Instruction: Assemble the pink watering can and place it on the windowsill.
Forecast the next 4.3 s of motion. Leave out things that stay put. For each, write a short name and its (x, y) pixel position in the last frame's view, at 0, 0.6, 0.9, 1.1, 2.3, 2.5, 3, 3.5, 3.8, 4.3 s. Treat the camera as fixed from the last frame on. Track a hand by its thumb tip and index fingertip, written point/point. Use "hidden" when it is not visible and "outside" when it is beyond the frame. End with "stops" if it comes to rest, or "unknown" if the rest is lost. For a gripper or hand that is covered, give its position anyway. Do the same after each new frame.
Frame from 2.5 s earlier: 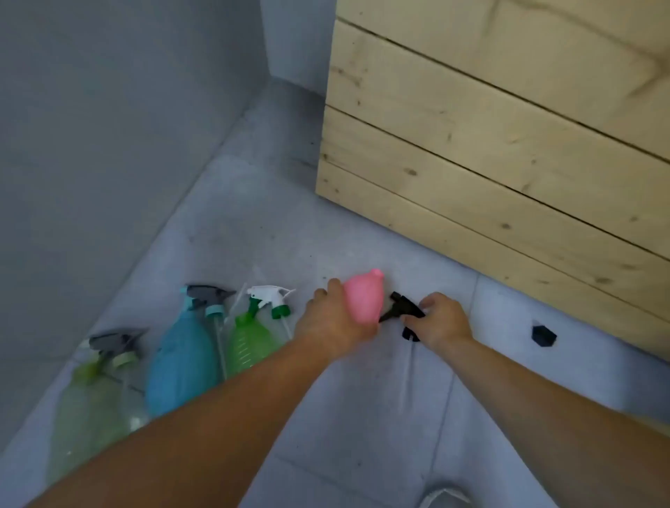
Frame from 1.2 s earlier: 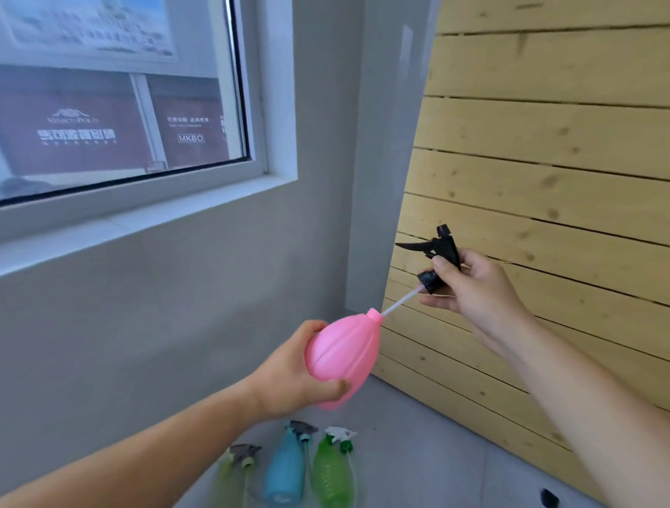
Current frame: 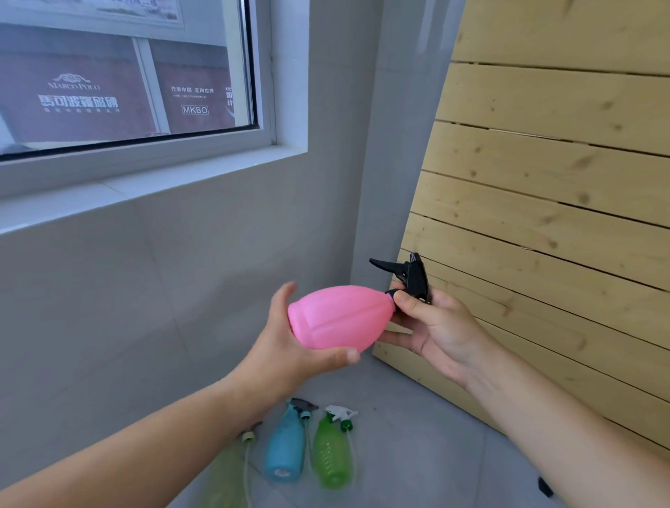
pink bottle body: (341, 317) (342, 329) (343, 321) (343, 334) (342, 328) (342, 323) (348, 310) (300, 222) (270, 136) (257, 138)
black spray head: (410, 277) (408, 278) (411, 280) (409, 279) (408, 274) (411, 271) (404, 249) (290, 114) (257, 26) (233, 54)
left hand: (360, 356)/(301, 276) (325, 302)/(336, 317) (363, 361)/(310, 291) (321, 300)/(346, 325) (339, 321)/(329, 314) (348, 332)/(324, 312) (344, 302)/(324, 293) (292, 226)/(276, 202) (263, 127)/(244, 111) (255, 132)/(237, 119)
right hand: (389, 299)/(389, 286) (388, 301)/(388, 286) (392, 298)/(390, 288) (389, 299)/(388, 288) (392, 292)/(388, 285) (394, 289)/(386, 284) (358, 302)/(352, 293) (295, 204)/(307, 171) (258, 110)/(270, 95) (251, 114)/(253, 97)

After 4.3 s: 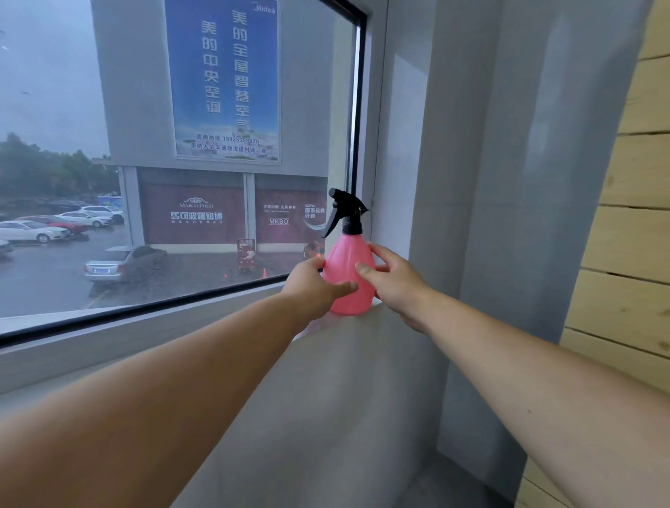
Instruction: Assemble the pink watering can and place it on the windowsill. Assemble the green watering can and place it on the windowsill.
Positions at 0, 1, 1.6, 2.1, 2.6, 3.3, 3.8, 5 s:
left hand: (358, 284)/(336, 265) (376, 302)/(330, 271) outside outside outside outside outside outside
right hand: (356, 263)/(357, 244) (407, 319)/(408, 305) outside outside outside outside outside outside

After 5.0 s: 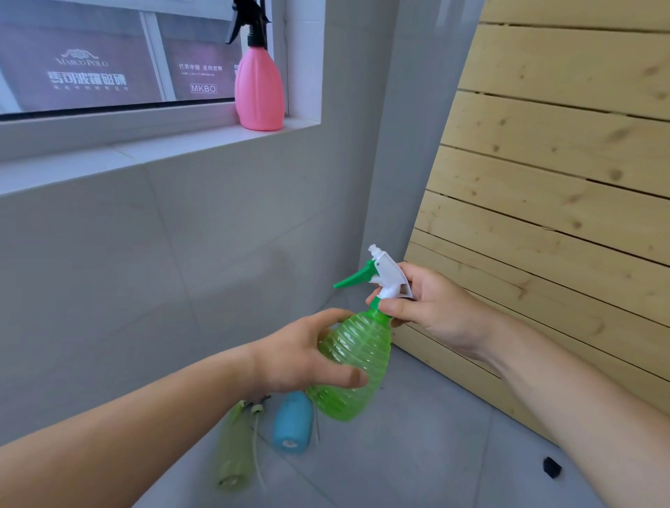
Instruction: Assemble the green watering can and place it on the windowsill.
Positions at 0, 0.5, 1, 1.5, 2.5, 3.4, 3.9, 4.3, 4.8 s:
green ribbed bottle body: (353, 363) (353, 370) (358, 365) (360, 364) (370, 342) (296, 214) (203, 83) (201, 95) (204, 96)
white and green spray head: (384, 272) (386, 279) (391, 274) (387, 271) (384, 247) (292, 118) outside (177, 10) (178, 11)
left hand: (363, 380)/(366, 331) (368, 383)/(368, 334) (374, 380)/(371, 330) (376, 377)/(372, 328) (387, 328)/(380, 325) (291, 207)/(282, 196) (205, 74)/(189, 70) (197, 90)/(188, 82) (190, 80)/(159, 74)
right hand: (378, 302)/(371, 285) (363, 302)/(365, 287) (369, 296)/(370, 291) (374, 299)/(370, 282) (388, 273)/(378, 267) (308, 227)/(304, 183) (214, 90)/(217, 59) (212, 96)/(213, 70) (219, 95)/(234, 69)

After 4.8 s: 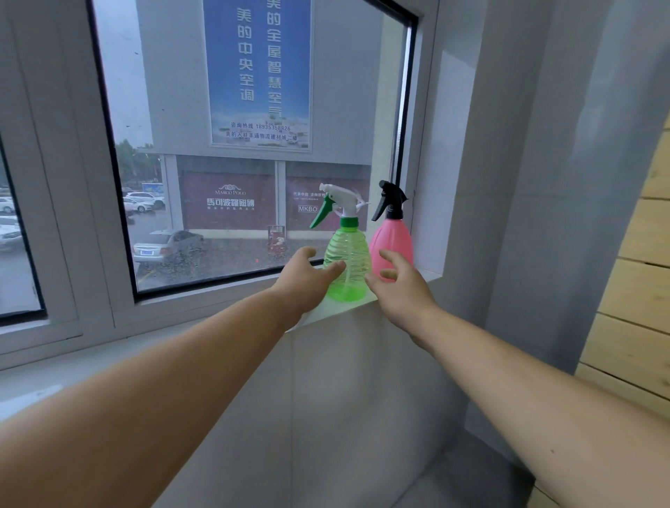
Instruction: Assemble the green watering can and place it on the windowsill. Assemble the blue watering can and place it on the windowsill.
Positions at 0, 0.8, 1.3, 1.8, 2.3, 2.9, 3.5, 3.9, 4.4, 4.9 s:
gray and blue spray head: outside outside outside outside outside outside outside outside (600, 496) outside
left hand: (344, 257)/(315, 246) (426, 498)/(406, 490) outside outside outside outside outside outside outside outside
right hand: (367, 270)/(380, 244) outside/(462, 507) outside outside outside outside outside outside outside outside

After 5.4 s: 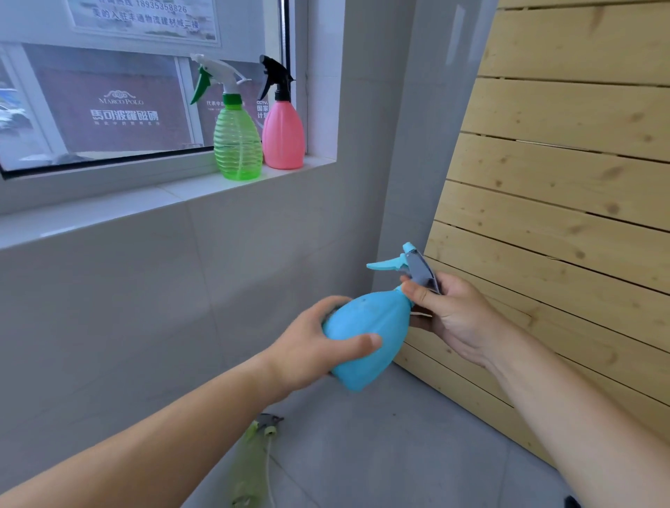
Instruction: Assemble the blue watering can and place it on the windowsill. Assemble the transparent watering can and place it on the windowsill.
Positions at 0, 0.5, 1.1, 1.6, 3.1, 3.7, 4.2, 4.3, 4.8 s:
blue bottle body: (367, 335) (360, 319) (359, 325) (357, 347) (171, 154) (175, 154) (170, 151) stops
gray and blue spray head: (415, 268) (417, 264) (413, 259) (390, 262) (135, 65) stops
left hand: (381, 340)/(367, 308) (342, 291)/(352, 309) (365, 317)/(358, 315) (370, 344)/(372, 333) (146, 135)/(147, 132) (147, 131)/(134, 128) (182, 182)/(172, 172) (215, 222)/(210, 217) (247, 381)/(237, 382)
right hand: (400, 285)/(396, 278) (399, 280)/(396, 278) (401, 276)/(396, 276) (385, 280)/(379, 279) (163, 163)/(180, 124) (168, 164)/(193, 120) (248, 223)/(250, 223) (265, 251)/(265, 253) (282, 372)/(285, 372)

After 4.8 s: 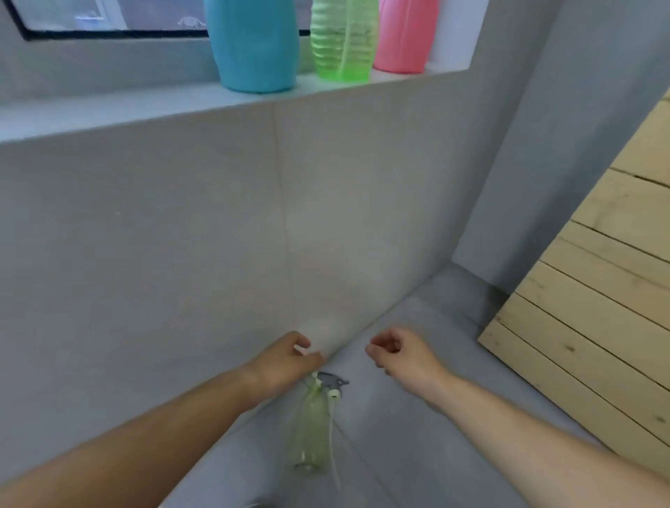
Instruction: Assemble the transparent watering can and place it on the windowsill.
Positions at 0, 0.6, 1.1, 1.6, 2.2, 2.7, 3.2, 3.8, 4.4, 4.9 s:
transparent yellowish bottle body: (311, 427) (311, 427) (312, 436) (326, 425) (401, 388) (412, 388) (441, 398) (475, 418) (475, 432) (478, 429)
gray and pale green spray head: (331, 382) (331, 382) (329, 383) (358, 362) (554, 212) outside (660, 216) (540, 262) (537, 277) (537, 275)
left hand: (326, 354)/(311, 349) (325, 407)/(297, 397) (329, 418)/(309, 421) (342, 417)/(325, 398) (425, 409)/(411, 349) (450, 418)/(426, 353) (486, 440)/(452, 359) (536, 453)/(515, 370) (531, 460)/(533, 391) (537, 455)/(535, 389)
right hand: (367, 349)/(371, 350) (334, 371)/(345, 369) (324, 387)/(336, 391) (353, 367)/(356, 367) (562, 230)/(559, 234) outside outside/(663, 240) (565, 298)/(544, 279) (555, 335)/(537, 294) (538, 320)/(530, 292)

